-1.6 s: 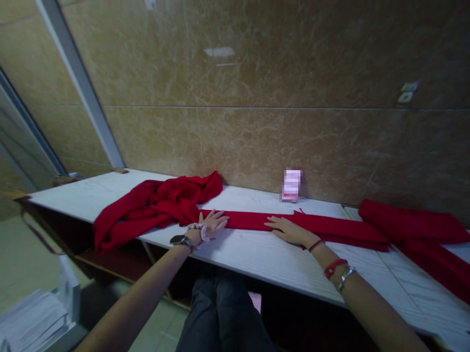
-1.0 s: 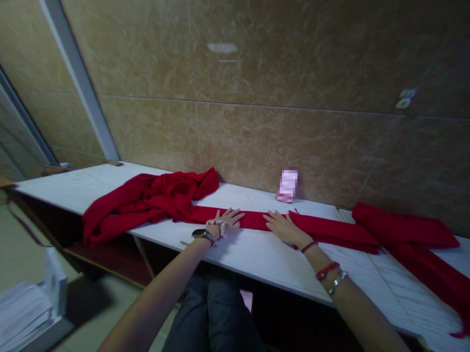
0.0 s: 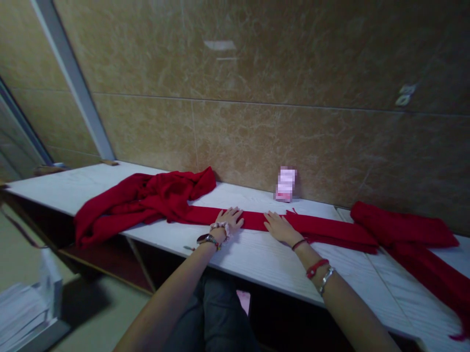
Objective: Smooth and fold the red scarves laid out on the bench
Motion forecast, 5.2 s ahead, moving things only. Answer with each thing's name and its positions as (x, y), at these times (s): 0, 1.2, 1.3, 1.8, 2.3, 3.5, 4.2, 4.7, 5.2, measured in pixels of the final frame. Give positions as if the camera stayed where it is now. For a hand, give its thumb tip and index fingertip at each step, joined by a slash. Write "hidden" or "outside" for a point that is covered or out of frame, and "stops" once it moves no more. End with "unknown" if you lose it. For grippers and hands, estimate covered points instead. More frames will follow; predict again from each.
long red fringed scarf: (256, 221) (266, 222) (266, 222) (265, 222) (269, 220) stops
left hand: (242, 219)/(242, 211) (238, 219)/(239, 211) (238, 219)/(239, 211) (239, 220)/(239, 213) (240, 219)/(240, 212) (246, 222)/(247, 214) (254, 229)/(258, 221) unknown
right hand: (266, 223)/(264, 215) (293, 221)/(288, 211) (291, 223)/(286, 214) (293, 220)/(287, 216) (301, 218)/(294, 213) (284, 225)/(278, 218) (287, 227)/(283, 220) (288, 227)/(283, 220) (281, 225)/(277, 218)

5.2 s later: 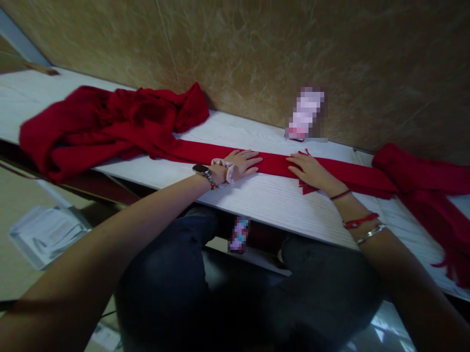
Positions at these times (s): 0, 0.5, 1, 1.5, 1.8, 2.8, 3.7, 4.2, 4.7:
long red fringed scarf: (275, 164) (266, 162) (262, 163) (263, 163) (264, 164) (245, 161) (253, 162) stops
left hand: (256, 169)/(260, 160) (249, 165)/(253, 157) (250, 165)/(253, 156) (251, 165)/(257, 156) (251, 166)/(256, 156) (231, 164)/(233, 152) (219, 155)/(239, 153) unknown
right hand: (288, 167)/(283, 159) (273, 166)/(273, 156) (270, 172)/(267, 160) (268, 170)/(266, 157) (269, 171)/(268, 159) (249, 169)/(249, 156) (280, 165)/(262, 155) (274, 172)/(260, 164) (273, 173)/(259, 166)

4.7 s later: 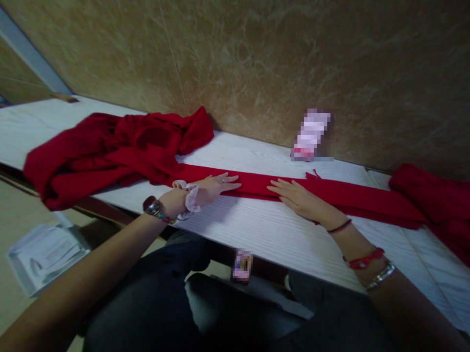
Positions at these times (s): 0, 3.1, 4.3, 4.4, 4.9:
long red fringed scarf: (257, 186) (293, 178) (248, 171) stops
left hand: (221, 189)/(232, 183) (366, 214)/(366, 191) (227, 164)/(239, 157) (229, 162)/(236, 157) (225, 155)/(230, 155)
right hand: (281, 198)/(266, 189) (411, 210)/(399, 194) (302, 181)/(294, 174) (302, 180)/(293, 170) (298, 173)/(289, 168)

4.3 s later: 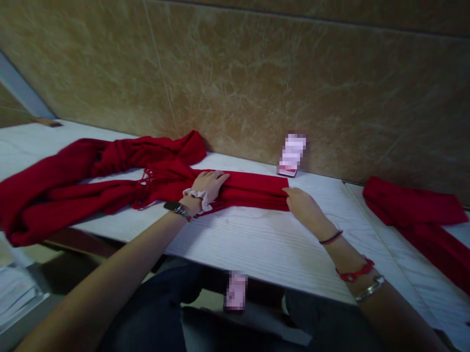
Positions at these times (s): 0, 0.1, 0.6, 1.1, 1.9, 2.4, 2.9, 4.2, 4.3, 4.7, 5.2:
long red fringed scarf: (239, 190) (239, 189) (238, 187) (234, 191) (248, 192) (245, 193) (265, 209) (255, 209) stops
left hand: (218, 184)/(229, 176) (219, 182)/(227, 177) (216, 176)/(221, 175) (209, 186)/(219, 185) (236, 190)/(243, 190) (237, 204)/(242, 186) unknown
right hand: (289, 196)/(281, 191) (289, 196)/(280, 187) (285, 190)/(276, 185) (287, 195)/(276, 190) (286, 190)/(281, 189) (268, 195)/(264, 185) (291, 202)/(282, 194) (291, 211)/(274, 207) (296, 208)/(274, 202) (293, 213)/(272, 207) (286, 217)/(274, 208)

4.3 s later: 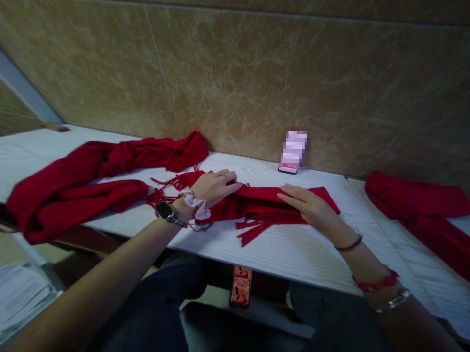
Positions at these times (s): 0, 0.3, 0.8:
left hand: (233, 189)/(238, 189) (230, 203)/(238, 201) (228, 209)/(238, 204)
right hand: (298, 203)/(276, 198) (295, 208)/(274, 203) (288, 212)/(276, 204)

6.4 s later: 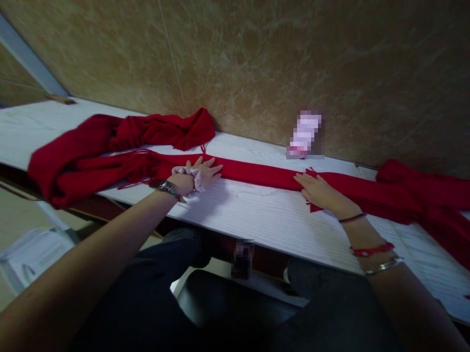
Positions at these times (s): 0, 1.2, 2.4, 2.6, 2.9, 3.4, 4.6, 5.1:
long red fringed scarf: (266, 176) (263, 176) (266, 176) (264, 176) (267, 177) (268, 177) (263, 175) (254, 173)
left hand: (221, 173)/(223, 167) (248, 175)/(253, 167) (244, 180)/(243, 168) (242, 176)/(238, 164) (244, 181)/(244, 168) (241, 179)/(244, 169) unknown
right hand: (301, 189)/(292, 178) (274, 184)/(271, 173) (280, 193)/(277, 180) (278, 187)/(275, 173) (280, 194)/(281, 178) (283, 194)/(286, 180) (225, 180)/(219, 172) (234, 181)/(216, 174)

